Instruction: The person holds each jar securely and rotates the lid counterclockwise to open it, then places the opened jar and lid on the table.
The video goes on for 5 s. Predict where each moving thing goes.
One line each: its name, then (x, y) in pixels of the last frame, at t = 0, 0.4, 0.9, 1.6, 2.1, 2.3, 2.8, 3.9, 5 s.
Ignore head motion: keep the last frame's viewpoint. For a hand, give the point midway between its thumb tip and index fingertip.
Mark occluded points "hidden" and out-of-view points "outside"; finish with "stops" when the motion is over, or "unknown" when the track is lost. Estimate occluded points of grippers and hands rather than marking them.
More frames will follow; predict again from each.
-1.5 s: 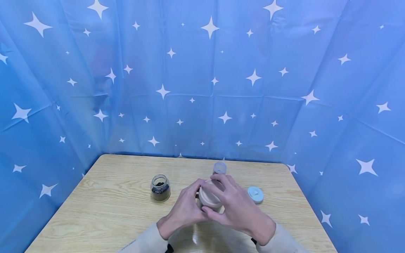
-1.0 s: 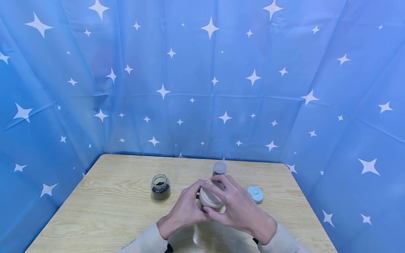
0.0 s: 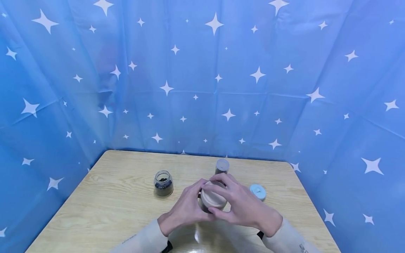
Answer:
left hand: (222, 201) (224, 198) (226, 198) (225, 194) (222, 194) (221, 193) (220, 194) (221, 195) (225, 196)
right hand: (212, 198) (214, 200) (217, 201) (214, 197) (211, 189) (210, 188) (210, 187) (211, 191) (215, 199)

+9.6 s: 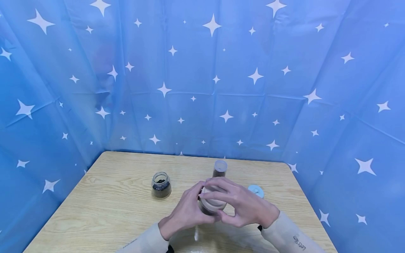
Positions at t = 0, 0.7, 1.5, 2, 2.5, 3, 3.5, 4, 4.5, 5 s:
right hand: (214, 205) (210, 202) (206, 196) (207, 194) (207, 194) (206, 198) (211, 204) (210, 205) (209, 200) (208, 194)

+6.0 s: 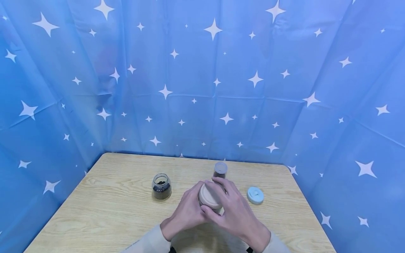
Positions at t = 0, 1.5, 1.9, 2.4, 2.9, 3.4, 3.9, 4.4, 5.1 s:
right hand: (208, 195) (211, 200) (213, 206) (214, 207) (214, 206) (210, 199) stops

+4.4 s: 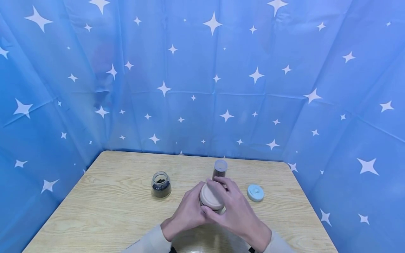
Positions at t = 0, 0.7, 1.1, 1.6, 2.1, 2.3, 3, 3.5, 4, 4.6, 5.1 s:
wide-mouth glass jar of tea leaves: (211, 210) (211, 210) (210, 212) (210, 212) (210, 211) (210, 211) (209, 206) (210, 203) stops
round beige jar lid: (213, 195) (212, 196) (213, 198) (214, 199) (215, 197) (215, 197) (219, 192) (226, 188) (235, 186) (239, 188) (238, 190)
right hand: (209, 194) (209, 196) (211, 202) (213, 204) (214, 202) (214, 202) (218, 197) (225, 191) (233, 188) (239, 191) (238, 192)

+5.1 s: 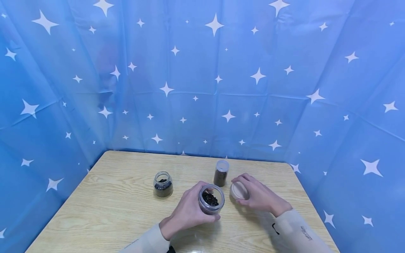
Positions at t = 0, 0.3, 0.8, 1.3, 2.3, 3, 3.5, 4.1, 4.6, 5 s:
wide-mouth glass jar of tea leaves: (211, 202) (210, 202) (211, 201) (210, 201) (210, 200) (206, 193) (202, 186) (198, 183) stops
left hand: (222, 203) (222, 203) (221, 203) (220, 202) (220, 202) (217, 195) (212, 187) (207, 185) (204, 183) (201, 180)

